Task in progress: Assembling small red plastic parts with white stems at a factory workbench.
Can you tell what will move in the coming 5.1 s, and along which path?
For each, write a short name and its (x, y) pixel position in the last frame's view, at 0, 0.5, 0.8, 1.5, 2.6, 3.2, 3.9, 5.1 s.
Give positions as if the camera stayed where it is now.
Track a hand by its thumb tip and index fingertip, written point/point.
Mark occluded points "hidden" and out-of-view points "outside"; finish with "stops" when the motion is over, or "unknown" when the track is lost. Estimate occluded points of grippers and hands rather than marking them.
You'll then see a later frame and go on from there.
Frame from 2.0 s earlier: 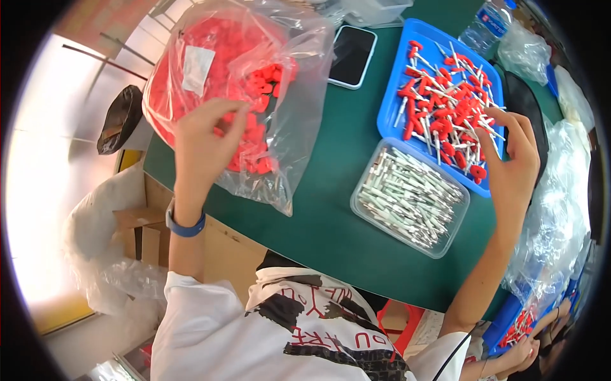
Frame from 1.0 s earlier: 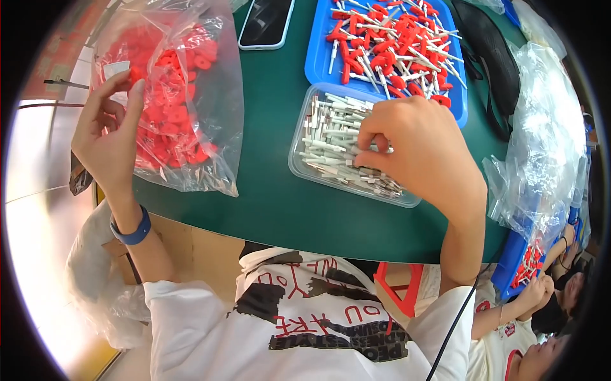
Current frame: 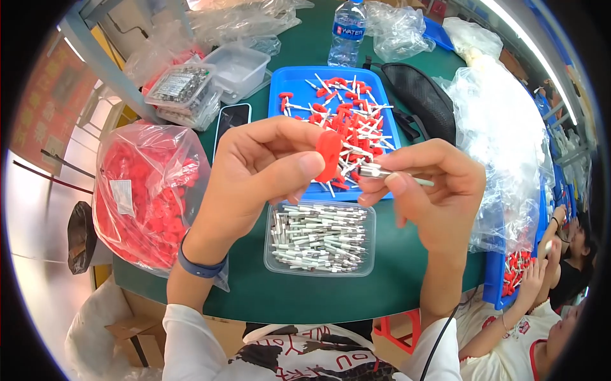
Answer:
red plastic cap: (327, 156) (329, 148) (331, 149) (338, 150) (341, 156) (292, 123) hidden hidden
white stem with metal tip: (393, 176) (372, 165) (371, 161) (370, 158) (362, 154) (308, 128) hidden hidden
left hand: (318, 165)/(328, 143) (318, 154)/(324, 138) (322, 166)/(326, 139) (325, 170)/(328, 147) (328, 172)/(325, 140) (293, 132)/(289, 115) (167, 209)/(170, 197) (198, 184)/(200, 153)
right hand: (393, 172)/(387, 157) (370, 166)/(362, 150) (367, 162)/(364, 142) (358, 164)/(356, 152) (352, 161)/(349, 148) (359, 145)/(356, 118) (326, 228)/(326, 220) (356, 198)/(348, 169)

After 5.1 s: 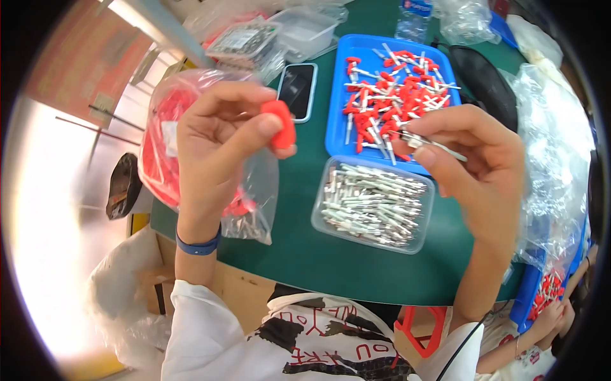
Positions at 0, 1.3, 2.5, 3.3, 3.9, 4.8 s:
red plastic cap: (278, 124) (378, 98) (389, 116) (386, 103) (389, 110) (400, 117)
white stem with metal tip: (432, 145) (419, 121) (423, 124) (404, 115) (420, 119) (414, 117)
left hand: (259, 116)/(265, 87) (375, 127)/(369, 28) (372, 135)/(385, 98) (375, 120)/(386, 85) (375, 125)/(383, 97) (385, 138)/(397, 103)
right hand: (425, 153)/(420, 120) (409, 124)/(409, 111) (414, 127)/(412, 107) (415, 132)/(416, 108) (412, 125)/(412, 105) (411, 127)/(412, 113)

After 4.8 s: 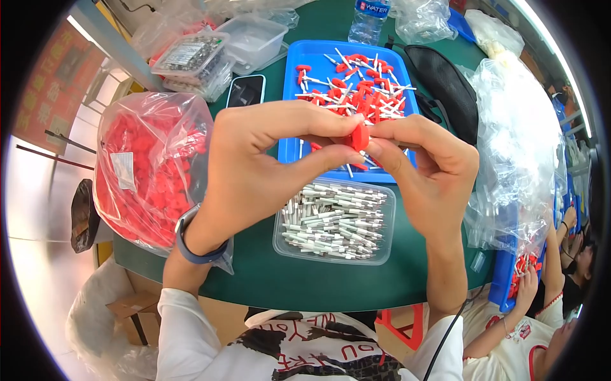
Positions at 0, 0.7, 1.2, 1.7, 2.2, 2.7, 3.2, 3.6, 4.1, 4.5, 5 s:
red plastic cap: (360, 136) (290, 74) hidden hidden hidden hidden hidden hidden hidden hidden hidden
red plastic cap: hidden hidden hidden hidden hidden hidden (171, 196) (300, 113) (341, 134) (349, 138) (347, 127)
white stem with metal tip: hidden hidden hidden hidden hidden (355, 187) (354, 165) (448, 127) (416, 143) (395, 145) (387, 140)
left hand: (344, 161)/(356, 123) (300, 83)/(301, 54) (192, 172)/(188, 167) (190, 163)/(182, 160) (206, 206)/(194, 199) (199, 202)/(190, 190) (174, 202)/(158, 193) (226, 114)/(304, 62) (327, 165)/(338, 77) (340, 155)/(341, 65) (338, 146)/(336, 72)
right hand: (372, 146)/(373, 130) (386, 117)/(384, 110) (373, 125)/(373, 113) (349, 172)/(347, 155) (334, 217)/(334, 206) (351, 191)/(354, 184) (361, 179)/(353, 151) (467, 127)/(441, 110) (421, 142)/(407, 122) (396, 153)/(390, 132) (386, 153)/(387, 131)

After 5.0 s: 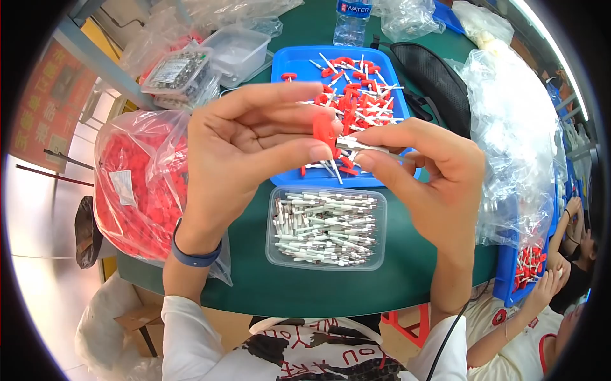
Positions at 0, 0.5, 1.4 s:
red plastic cap: (325, 136) (337, 137) (337, 140)
left hand: (317, 157)/(311, 81) (328, 157)/(330, 123) (325, 156)/(326, 123)
right hand: (368, 160)/(367, 137) (374, 154)/(370, 133) (355, 155)/(351, 140)

